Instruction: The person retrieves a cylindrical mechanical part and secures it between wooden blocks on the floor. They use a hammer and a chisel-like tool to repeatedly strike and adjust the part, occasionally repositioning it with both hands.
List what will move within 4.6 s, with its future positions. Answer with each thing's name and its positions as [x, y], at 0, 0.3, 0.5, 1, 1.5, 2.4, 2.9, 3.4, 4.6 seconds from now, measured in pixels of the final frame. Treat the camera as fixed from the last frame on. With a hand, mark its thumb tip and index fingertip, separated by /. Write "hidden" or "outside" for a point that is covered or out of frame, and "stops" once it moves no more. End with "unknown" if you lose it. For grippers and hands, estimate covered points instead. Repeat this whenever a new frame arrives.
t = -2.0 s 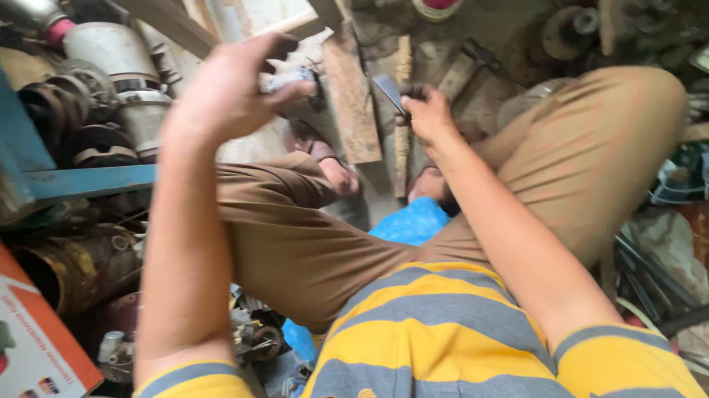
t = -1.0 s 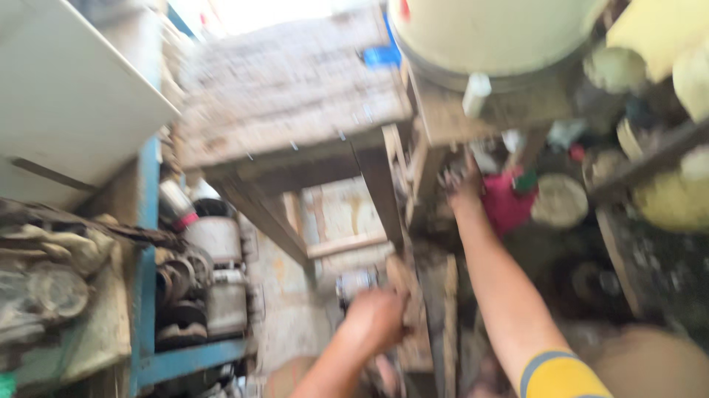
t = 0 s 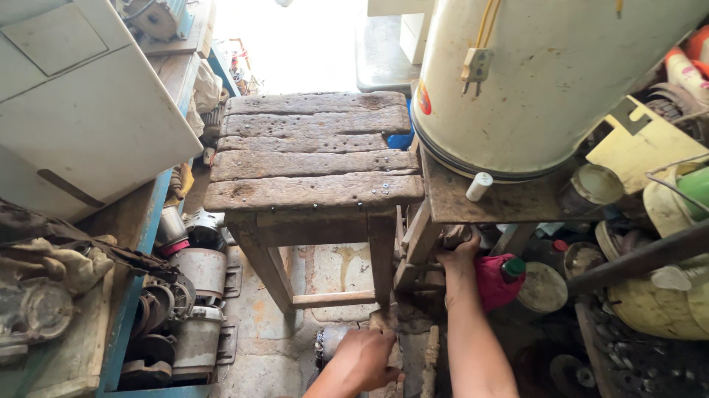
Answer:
cylindrical metal motor stator: [335, 345] [335, 345] [335, 345] [335, 345] [335, 345] [337, 365] [320, 384] [320, 385] [353, 371]
rough chunky wooden block: [454, 235] [456, 245] [456, 255] [457, 298] outside outside outside outside [440, 394]
left hand: [397, 378]/[384, 348] [400, 381]/[389, 345] [397, 384]/[385, 347] outside/[378, 370] outside [340, 356]/[319, 375] [334, 374]/[316, 394] [326, 380]/outside [353, 377]/[342, 394]
right hand: [477, 219]/[459, 212] [483, 240]/[463, 232] [481, 257]/[454, 249] [482, 333]/[449, 317] outside outside outside outside outside/[481, 391]

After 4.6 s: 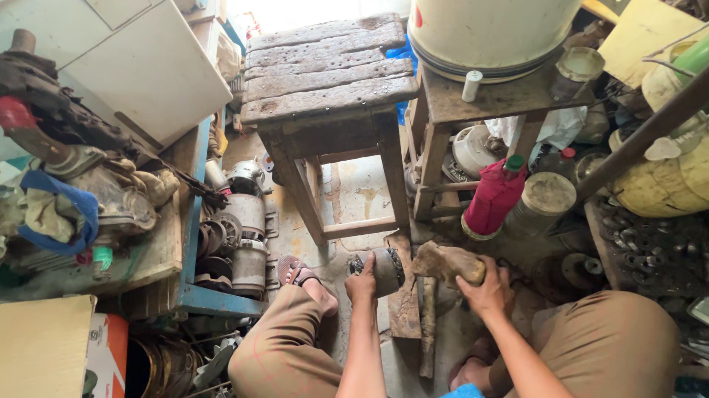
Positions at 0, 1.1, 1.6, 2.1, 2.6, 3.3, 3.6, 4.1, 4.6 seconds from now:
cylindrical metal motor stator: [378, 272] [372, 283] [384, 294] [383, 292] [387, 290] stops
rough chunky wooden block: [449, 263] [444, 283] [409, 280] [415, 269] [421, 279] stops
flat wooden plank: [403, 293] [351, 290] [348, 289] stops
long wooden stick: [429, 321] [429, 321] [429, 321] [429, 321] [429, 321] [429, 321] [429, 321] [429, 321] [483, 304]
left hand: [373, 255]/[366, 274] [356, 261]/[352, 274] [357, 267]/[369, 296] [354, 269]/[363, 291] [358, 266]/[374, 287] [355, 264]/[372, 283] [356, 265]/[372, 285] [362, 265]/[374, 297] [360, 261]/[373, 287]
right hand: [461, 277]/[484, 256] [453, 287]/[453, 251] [411, 260]/[399, 234] [400, 290]/[428, 269] [410, 277]/[412, 271] [426, 263]/[425, 261] [395, 286]/[396, 285] [413, 286]/[421, 288] [464, 282]/[489, 284]

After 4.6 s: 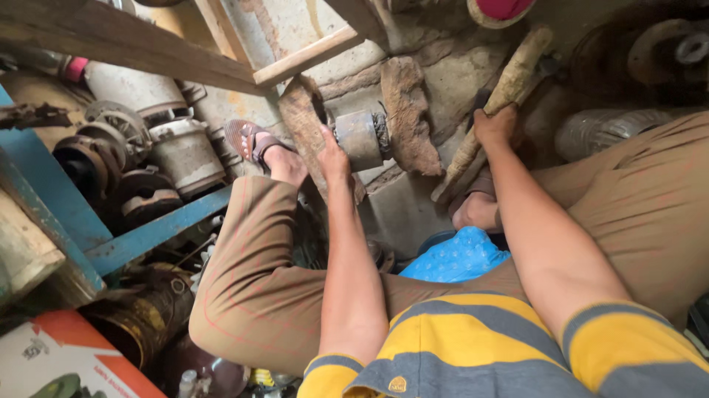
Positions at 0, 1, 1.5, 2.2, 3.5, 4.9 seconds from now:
cylindrical metal motor stator: [361, 140] [372, 147] [374, 149] [365, 144] [362, 140] [374, 134]
long wooden stick: [493, 111] [444, 133] [395, 138] [394, 133] [386, 134] [395, 131]
left hand: [317, 115]/[346, 137] [340, 111]/[358, 151] [336, 118]/[360, 157] [351, 124]/[339, 135] [321, 137]/[295, 171] [390, 131]/[339, 140]
right hand: [468, 101]/[504, 92] [459, 104]/[464, 113] [404, 105]/[402, 112] [436, 112]/[490, 81] [439, 126]/[436, 104] [454, 123]/[448, 100]

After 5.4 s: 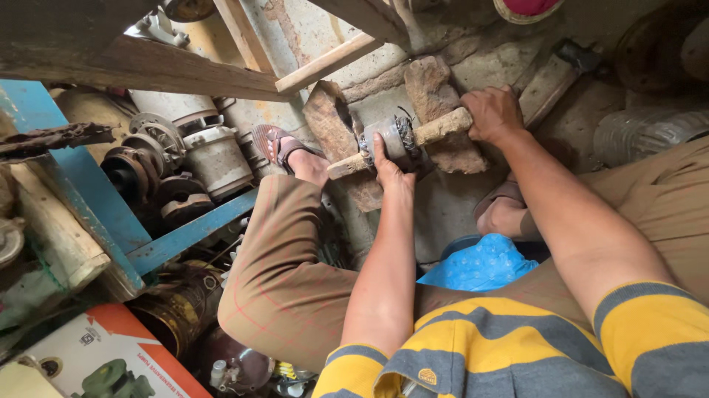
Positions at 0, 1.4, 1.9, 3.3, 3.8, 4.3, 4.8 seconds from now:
flat metal chisel blade: [512, 109] [512, 109] [512, 109] [512, 109] [514, 108] [499, 96] [452, 96]
cylindrical metal motor stator: [390, 144] [394, 139] [390, 130] [399, 132] stops
long wooden stick: [410, 137] [384, 148] [377, 139] [381, 141] [380, 148] stops
left hand: [371, 129]/[387, 128] [380, 128]/[400, 141] [352, 139]/[330, 174] [343, 135]/[343, 161] [341, 99]/[351, 98] [434, 65]/[443, 69] [460, 85]/[480, 85]
right hand: [470, 126]/[464, 104] [441, 128]/[485, 85] [446, 107]/[476, 89] [491, 83]/[495, 76] [500, 113]/[536, 93] [489, 90]/[496, 72] [511, 117]/[551, 79]

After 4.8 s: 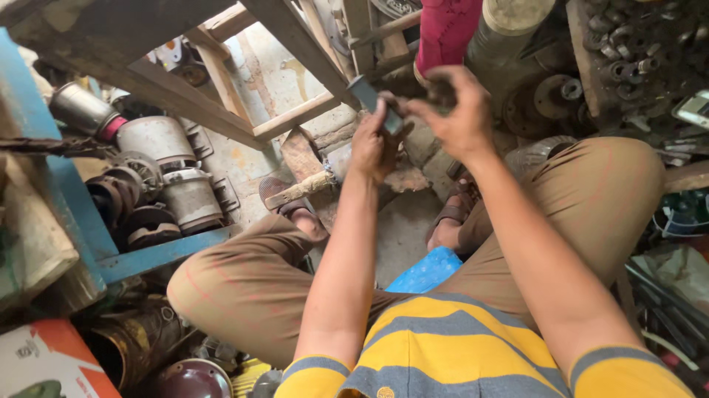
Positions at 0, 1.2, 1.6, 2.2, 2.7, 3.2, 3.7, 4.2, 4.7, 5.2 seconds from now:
flat metal chisel blade: [377, 105] [387, 101] [320, 116] [341, 143] [345, 154] [347, 152] [355, 148] [356, 148] [338, 149] [335, 152]
ball-peen hammer with wooden handle: [471, 129] [471, 129] [471, 129] [471, 129] [471, 129] [477, 138] [427, 119] [376, 120] [441, 141] [473, 132]
left hand: [382, 99]/[396, 101] [372, 87]/[382, 68] [336, 106]/[330, 96] [356, 139]/[354, 130] [359, 155]/[355, 148] [359, 157]/[354, 144] [359, 149]/[354, 127] [362, 148]/[355, 128] [355, 152]/[350, 140] [350, 157]/[347, 147]
right hand: [411, 103]/[430, 77] [426, 109]/[420, 111] [413, 127]/[411, 132] [414, 113]/[413, 114] [426, 110]/[425, 112] [455, 139]/[486, 139] [420, 135]/[422, 131] [351, 125]/[342, 121] [429, 158]/[432, 134] [460, 148]/[459, 144]

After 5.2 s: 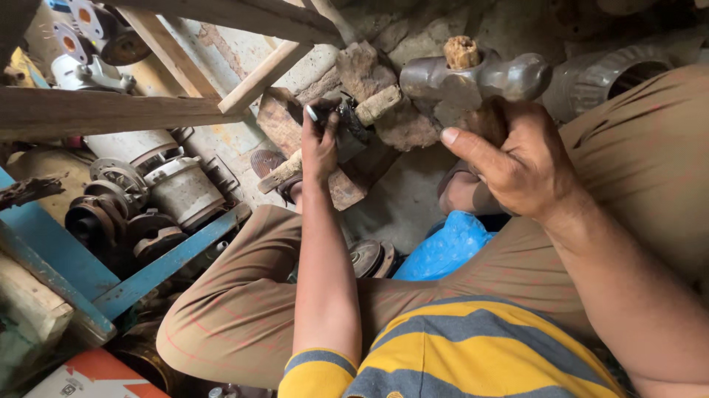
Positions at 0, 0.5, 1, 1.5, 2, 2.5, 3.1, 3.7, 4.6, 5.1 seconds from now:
flat metal chisel blade: [316, 115] [321, 115] [337, 114] [349, 102] [358, 95] [357, 93] [356, 95] [355, 96] [355, 107] [349, 98]
ball-peen hammer with wooden handle: [480, 105] [484, 103] [437, 132] [358, 129] [349, 98] [335, 93] [366, 76] [410, 102] [375, 112] [390, 110]
left hand: [337, 115]/[330, 103] [340, 118]/[333, 102] [349, 106]/[339, 103] [356, 97]/[344, 94] [359, 93]/[347, 88] [359, 92]/[346, 88] [360, 94]/[346, 90] [361, 95]/[347, 92] [360, 105]/[349, 99] [361, 101]/[339, 91]
right hand: [460, 138]/[459, 126] [461, 140]/[468, 145] [428, 168]/[418, 154] [369, 157]/[381, 154] [367, 113]/[390, 107] [351, 109]/[376, 106] [360, 128]/[374, 116] [360, 143]/[374, 113] [389, 128]/[416, 130] [407, 122]/[429, 142]

